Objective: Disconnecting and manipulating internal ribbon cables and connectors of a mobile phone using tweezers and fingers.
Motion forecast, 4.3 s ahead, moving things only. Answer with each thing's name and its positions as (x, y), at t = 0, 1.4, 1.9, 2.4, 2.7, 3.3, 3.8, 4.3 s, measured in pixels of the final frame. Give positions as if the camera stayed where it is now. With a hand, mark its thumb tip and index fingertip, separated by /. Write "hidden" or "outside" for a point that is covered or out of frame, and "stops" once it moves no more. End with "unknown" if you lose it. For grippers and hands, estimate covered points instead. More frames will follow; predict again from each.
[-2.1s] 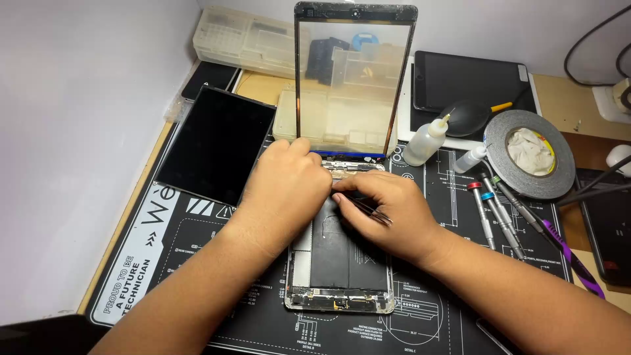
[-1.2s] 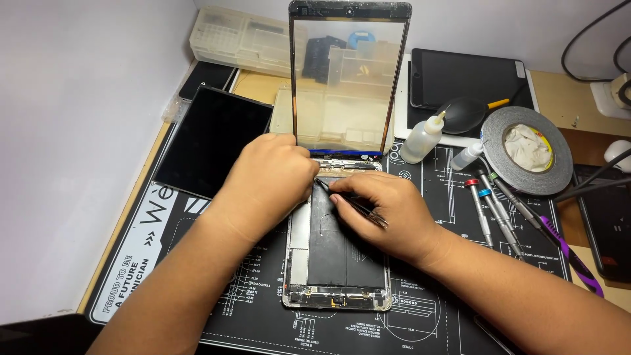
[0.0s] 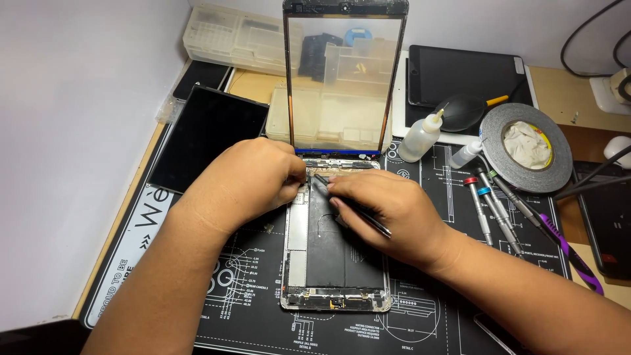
black tweezers: (354, 207) (445, 231) stops
small white-capped dropper bottle: (465, 155) (465, 155) (471, 161) (386, 198) (349, 183) (325, 177) (322, 177) (329, 172)
left hand: (292, 184)/(293, 186) (311, 191)/(292, 180) (295, 165)/(294, 166) (292, 175)/(296, 179) (291, 163)/(291, 167) stops
right hand: (336, 199)/(323, 195) (460, 155)/(502, 136) (477, 171)/(493, 171) (387, 217)/(399, 200) (348, 196)/(341, 169) (335, 187)/(326, 167) (338, 187)/(322, 167) (335, 182)/(331, 165)

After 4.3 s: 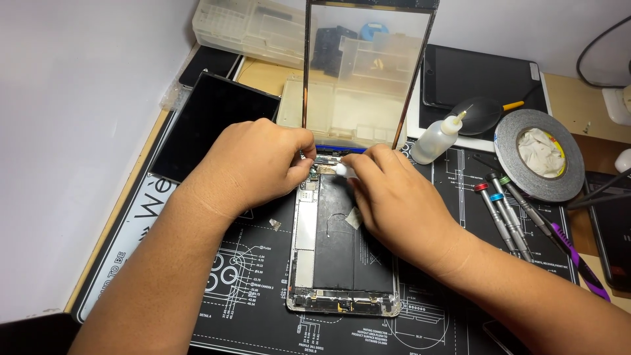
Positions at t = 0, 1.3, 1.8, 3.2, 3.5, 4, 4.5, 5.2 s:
small white-capped dropper bottle: (347, 171) (482, 169) (475, 167) (471, 162) stops
left hand: (303, 158)/(303, 164) (310, 177)/(309, 175) (306, 176)/(318, 178) (298, 175)/(304, 173) (292, 177)/(296, 180) (312, 178)/(303, 175) (298, 174)/(298, 180) (295, 185)/(302, 179)
right hand: (351, 182)/(347, 164) (483, 175)/(502, 169) (475, 172)/(491, 168) (469, 176)/(479, 150) (472, 179)/(495, 136) (362, 220)/(356, 206) (331, 196)/(313, 176) (331, 194)/(322, 178)

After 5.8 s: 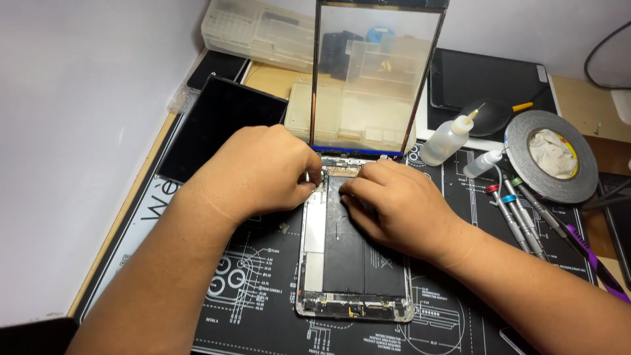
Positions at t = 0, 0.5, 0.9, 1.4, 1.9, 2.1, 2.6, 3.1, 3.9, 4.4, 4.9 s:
left hand: (307, 187)/(312, 181) (308, 187)/(316, 181) (311, 189)/(313, 180) (308, 182)/(308, 180) (311, 180)/(302, 176) (311, 181)/(301, 175) (310, 183)/(299, 175) (315, 184)/(308, 178) (320, 167)/(315, 169) (316, 163)/(314, 167) (317, 169)/(317, 169)
right hand: (349, 195)/(349, 194) (355, 184)/(353, 183) (386, 153)/(375, 154) (380, 153)/(370, 156) (355, 214)/(341, 218) (358, 221)/(348, 223) (361, 222)/(360, 225) (362, 210)/(354, 211) (355, 207)/(333, 190) stops

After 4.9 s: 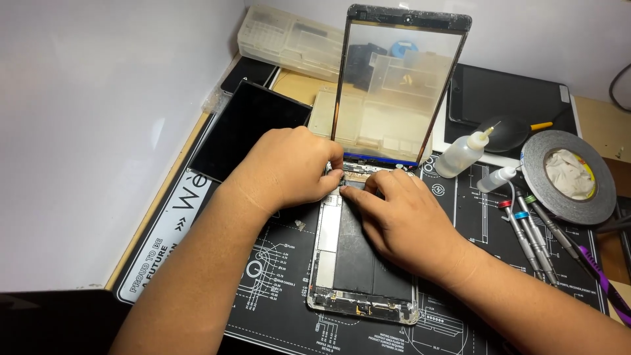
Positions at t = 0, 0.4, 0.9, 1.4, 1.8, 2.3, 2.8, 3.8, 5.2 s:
left hand: (334, 173)/(333, 172) (334, 170)/(326, 173) (329, 174)/(321, 182) (327, 173)/(321, 180) (327, 173)/(320, 180) (319, 162)/(316, 173) (323, 168)/(321, 174) (259, 218)/(216, 211) (267, 222)/(223, 205)
right hand: (367, 209)/(347, 192) (354, 214)/(346, 193) (356, 215)/(348, 192) (355, 215)/(348, 192) (356, 215)/(347, 191) (357, 235)/(354, 199) (362, 235)/(361, 202) stops

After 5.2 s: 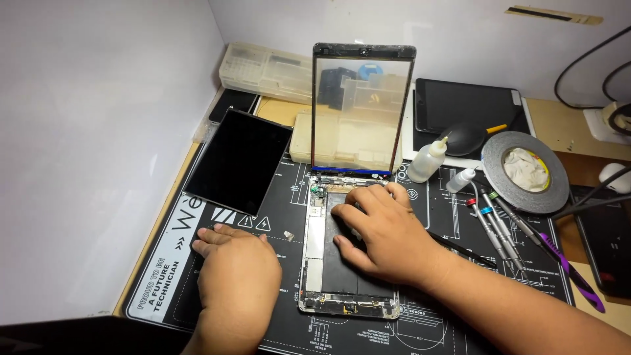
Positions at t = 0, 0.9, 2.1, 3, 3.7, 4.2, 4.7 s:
left hand: (258, 238)/(217, 226) (281, 178)/(277, 193) (308, 194)/(306, 190) (307, 194)/(310, 187) (305, 205)/(312, 202) (307, 203)/(315, 197) (308, 207)/(315, 205)
right hand: (338, 240)/(339, 216) (338, 239)/(338, 215) (336, 228)/(329, 201) (336, 229)/(327, 201) (337, 228)/(327, 198) (337, 228)/(326, 192) (338, 228)/(327, 191)

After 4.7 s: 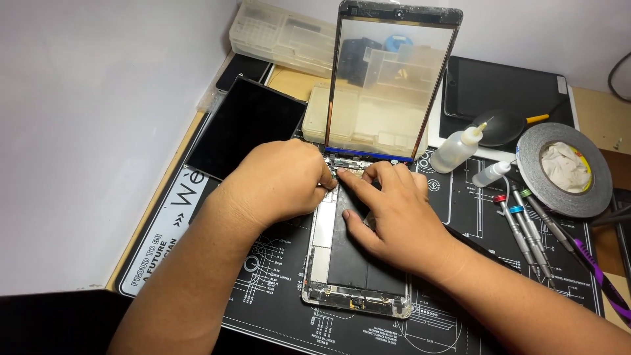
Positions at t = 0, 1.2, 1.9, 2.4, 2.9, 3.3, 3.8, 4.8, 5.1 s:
left hand: (319, 189)/(327, 188) (324, 159)/(314, 169) (320, 159)/(315, 169) (320, 159)/(316, 167) (322, 166)/(320, 174) (320, 164)/(315, 170) (318, 162)/(313, 168) stops
right hand: (350, 215)/(341, 174) (347, 213)/(341, 182) (343, 213)/(339, 180) (343, 214)/(340, 182) (344, 215)/(340, 184) (344, 215)/(339, 182) (344, 216)/(340, 182) (418, 210)/(439, 217) (454, 261)/(475, 244)

